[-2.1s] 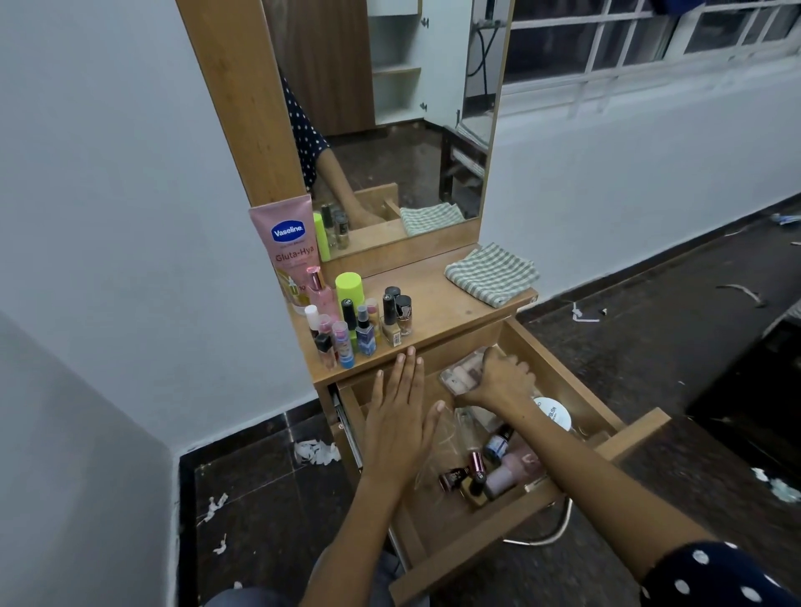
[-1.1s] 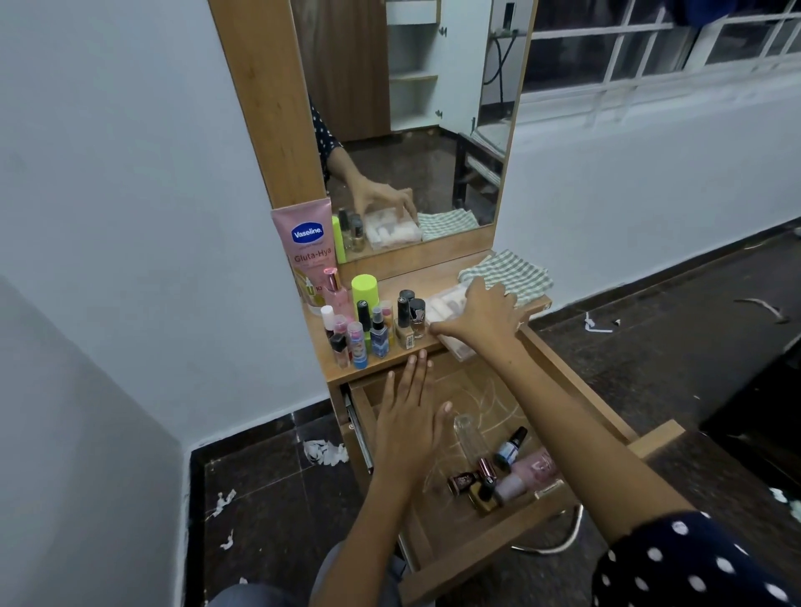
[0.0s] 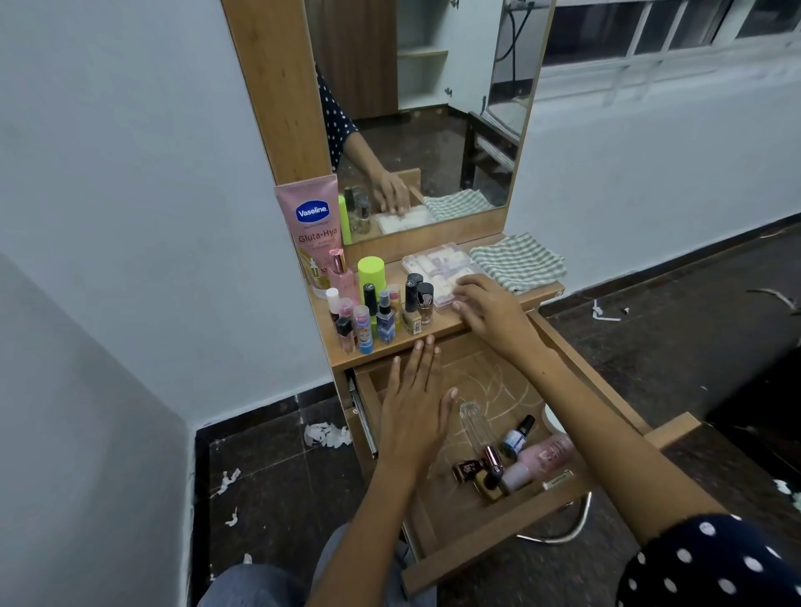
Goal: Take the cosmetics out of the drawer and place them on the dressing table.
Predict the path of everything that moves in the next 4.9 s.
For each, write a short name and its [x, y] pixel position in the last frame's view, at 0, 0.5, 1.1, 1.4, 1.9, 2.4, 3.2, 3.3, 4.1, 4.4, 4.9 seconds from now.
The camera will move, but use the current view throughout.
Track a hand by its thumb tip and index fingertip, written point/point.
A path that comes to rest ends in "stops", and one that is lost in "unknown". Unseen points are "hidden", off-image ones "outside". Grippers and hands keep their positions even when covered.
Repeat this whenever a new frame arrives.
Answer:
clear perfume bottle with rose cap: [481, 437] [483, 438] [476, 314] [449, 292] [442, 290] stops
dark red nail polish: [468, 469] [468, 469] [468, 469] [468, 469] [468, 469] [468, 469] [482, 444] [471, 400] [341, 347] [312, 329] [329, 323]
left hand: [451, 383]/[433, 345] [448, 383]/[435, 346] [443, 383]/[430, 346] [442, 382]/[430, 344] [443, 383]/[431, 347] [443, 383]/[432, 350] [476, 439]/[476, 431] [466, 408]/[465, 395] [351, 366]/[336, 350] [322, 341]/[309, 328] [329, 342]/[318, 323]
right hand: [458, 305]/[458, 295] [466, 423]/[483, 407] [461, 314]/[473, 296] [430, 300]/[453, 273] [433, 307]/[448, 283] [478, 427]/[469, 418] [500, 388]/[495, 381] [500, 384]/[496, 379] [390, 371]/[388, 352] [463, 376]/[456, 370] [500, 396]/[493, 385]

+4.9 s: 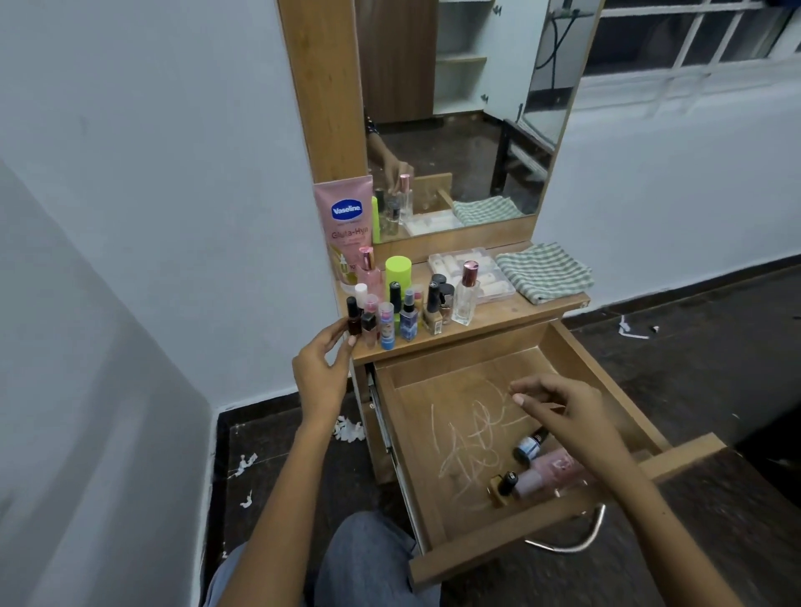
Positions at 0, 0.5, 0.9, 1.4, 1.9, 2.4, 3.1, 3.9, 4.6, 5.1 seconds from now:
yellow nail polish: [503, 487] [501, 487] [502, 370] [488, 299] stops
pale blue nail polish: [529, 446] [529, 446] [529, 446] [529, 446] [529, 446] [530, 449] [506, 290] [500, 297] stops
round white jar: [595, 424] [595, 424] [595, 424] [595, 424] [595, 424] [595, 424] [595, 424] [577, 425] [579, 432] [540, 413]
left hand: [352, 336]/[343, 317] [454, 399]/[457, 378] [461, 391]/[466, 340] [461, 388]/[459, 334] [470, 380]/[464, 327] [473, 379]/[465, 324] stops
right hand: [517, 401]/[510, 390] [499, 479]/[495, 463] [495, 368]/[506, 359] [483, 299]/[494, 283] [507, 342]/[505, 330] [546, 442]/[523, 439] [502, 296]/[508, 270] [577, 432]/[562, 412] [586, 450]/[564, 422] [537, 435]/[529, 395]

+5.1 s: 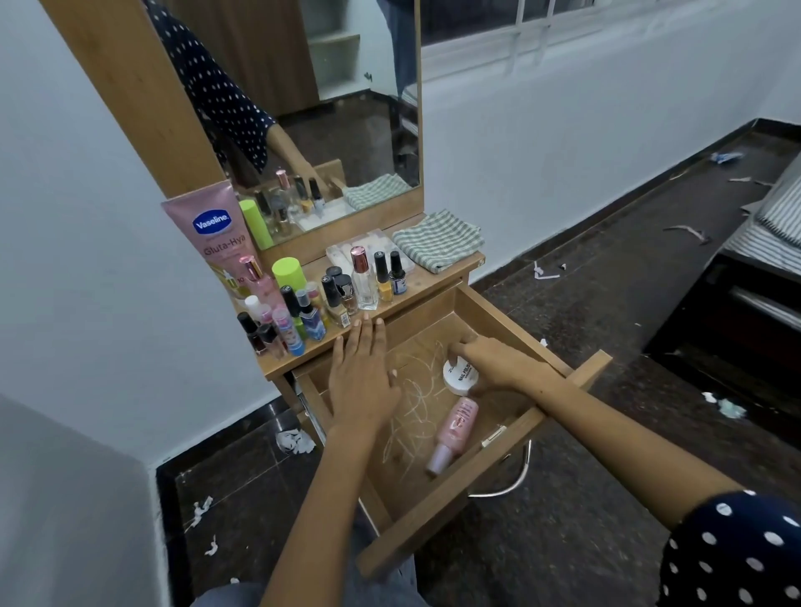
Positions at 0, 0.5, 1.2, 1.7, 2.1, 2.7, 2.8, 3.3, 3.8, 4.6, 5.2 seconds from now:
round white jar: [461, 374] [410, 239] [369, 244] stops
pink bottle with pale cap: [454, 433] [454, 433] [454, 433] [454, 433] [454, 433] [466, 432] [471, 430] [396, 413] [324, 450] [286, 381] [159, 285]
left hand: [393, 357]/[374, 306] [394, 345]/[374, 294] [392, 344]/[374, 296] [395, 347]/[375, 298] [428, 364]/[406, 312] [474, 435]/[452, 417] [477, 431]/[458, 425] [400, 417]/[386, 391] [354, 387]/[346, 402] [319, 377]/[302, 370] [182, 287]/[160, 274]
right hand: [466, 395]/[452, 360] [403, 264]/[420, 243] [353, 237]/[366, 233] [451, 358]/[448, 342] [460, 359]/[462, 351] [457, 361]/[457, 359] [456, 361]/[456, 358] [438, 374]/[433, 359] [356, 428]/[349, 400] [348, 420]/[347, 365] [359, 396]/[362, 382]

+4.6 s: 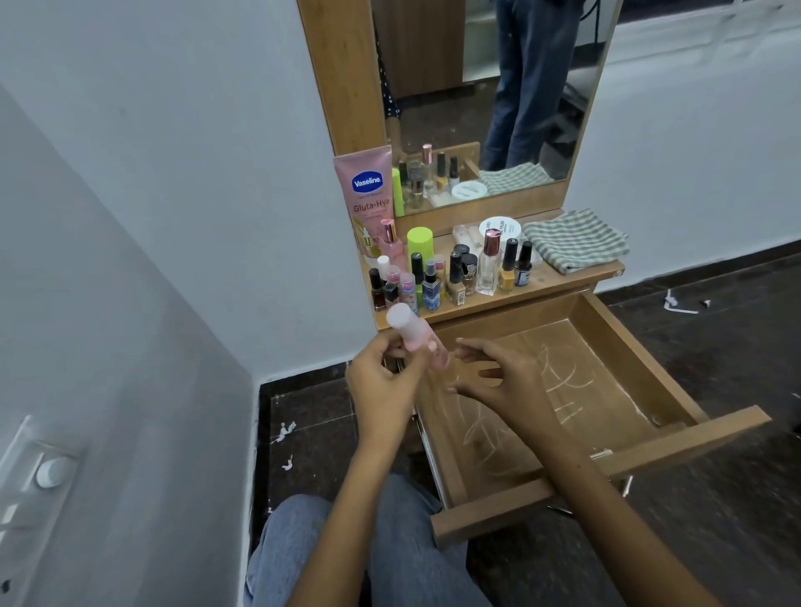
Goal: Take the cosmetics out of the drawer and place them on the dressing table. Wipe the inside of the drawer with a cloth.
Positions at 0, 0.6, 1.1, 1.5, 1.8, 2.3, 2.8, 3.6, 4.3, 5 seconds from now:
pink bottle with pale cap: [418, 335] [328, 229] [360, 242] [367, 243] stops
green checked cloth: [576, 240] [576, 240] [576, 240] [576, 240] [576, 240] [576, 240] [577, 235] [627, 282] [517, 366] [547, 355]
left hand: [433, 344]/[418, 332] [336, 235]/[321, 220] [365, 252]/[350, 232] [373, 254]/[360, 233] [361, 254]/[354, 230] [472, 354]/[478, 329] [503, 360]/[485, 326] [456, 364]/[460, 325] [434, 398]/[425, 352] [432, 399]/[422, 355]
right hand: [447, 391]/[456, 340] [459, 373]/[464, 362] [460, 375]/[464, 368] [458, 378]/[463, 373] [459, 378]/[462, 374] [483, 371]/[484, 362] [552, 263]/[562, 239] [645, 261]/[621, 271] [474, 366]/[488, 350] [505, 362]/[517, 334]

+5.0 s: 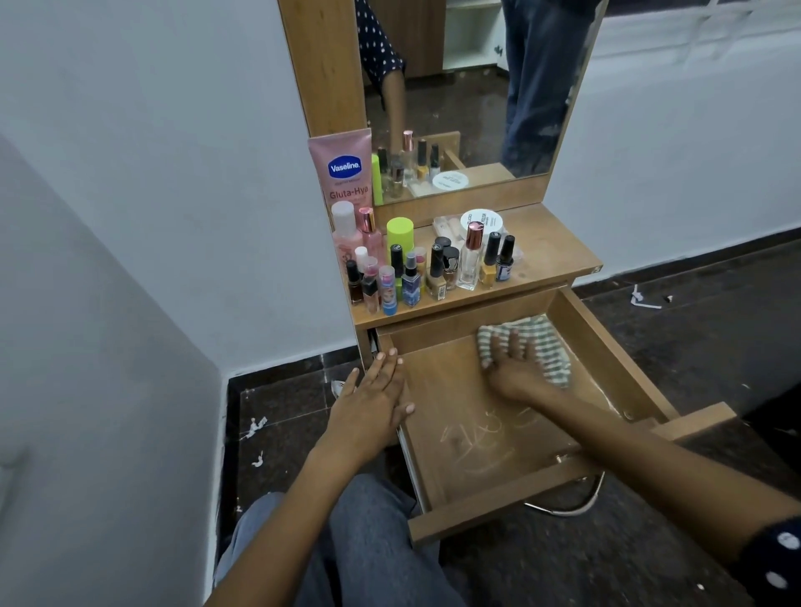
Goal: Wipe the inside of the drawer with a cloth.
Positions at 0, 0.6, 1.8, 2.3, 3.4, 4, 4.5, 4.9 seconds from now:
green checked cloth: [526, 350] [446, 366] [533, 345] [500, 356] [536, 344] [467, 397] [457, 421] [455, 436]
right hand: [484, 358]/[496, 329] [432, 393]/[421, 360] [508, 362]/[507, 331] [456, 389]/[473, 342] [538, 360]/[540, 357] [484, 414]/[455, 406] [470, 446]/[443, 439] [468, 455]/[440, 449]

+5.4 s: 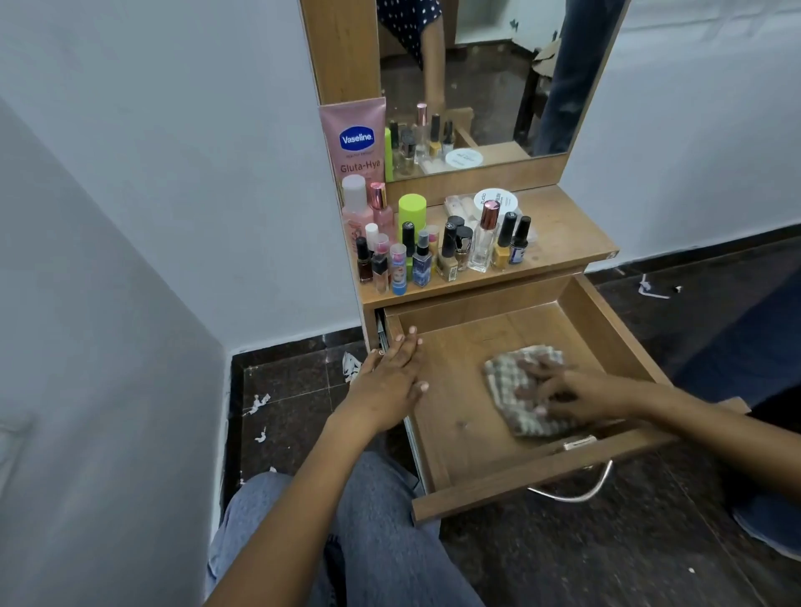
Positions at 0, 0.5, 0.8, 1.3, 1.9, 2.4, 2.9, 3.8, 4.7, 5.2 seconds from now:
green checked cloth: [531, 390] [520, 403] [564, 371] [538, 351] [583, 379] [564, 376] [538, 399] [469, 414] [501, 335] [460, 410]
right hand: [537, 411]/[515, 400] [511, 409]/[505, 401] [518, 389]/[535, 364] [489, 376]/[514, 336] [502, 382]/[579, 371] [489, 378]/[556, 357] [454, 392]/[520, 392] [481, 389]/[469, 373] [495, 356]/[478, 330] [479, 449]/[469, 461]

